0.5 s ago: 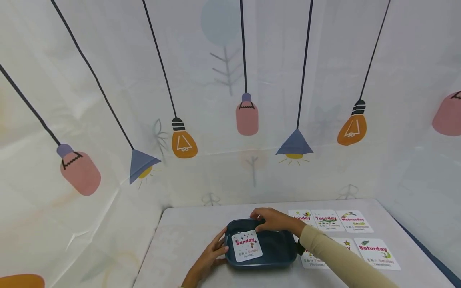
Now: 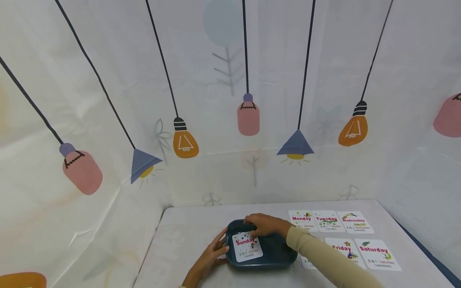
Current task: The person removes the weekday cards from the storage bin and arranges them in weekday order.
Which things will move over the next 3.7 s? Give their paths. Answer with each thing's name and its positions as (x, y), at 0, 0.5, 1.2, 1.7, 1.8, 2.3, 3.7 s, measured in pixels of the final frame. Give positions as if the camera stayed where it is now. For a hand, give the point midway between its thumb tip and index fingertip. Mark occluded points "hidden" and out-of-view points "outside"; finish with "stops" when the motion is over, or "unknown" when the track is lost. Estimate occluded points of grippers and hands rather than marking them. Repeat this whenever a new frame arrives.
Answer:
white Sunday card: (247, 246) (247, 247) (249, 247) (250, 247) (250, 245) (255, 239) (305, 237)
right hand: (247, 236) (247, 251) (248, 252) (246, 248) (246, 246) (252, 237) (310, 232)

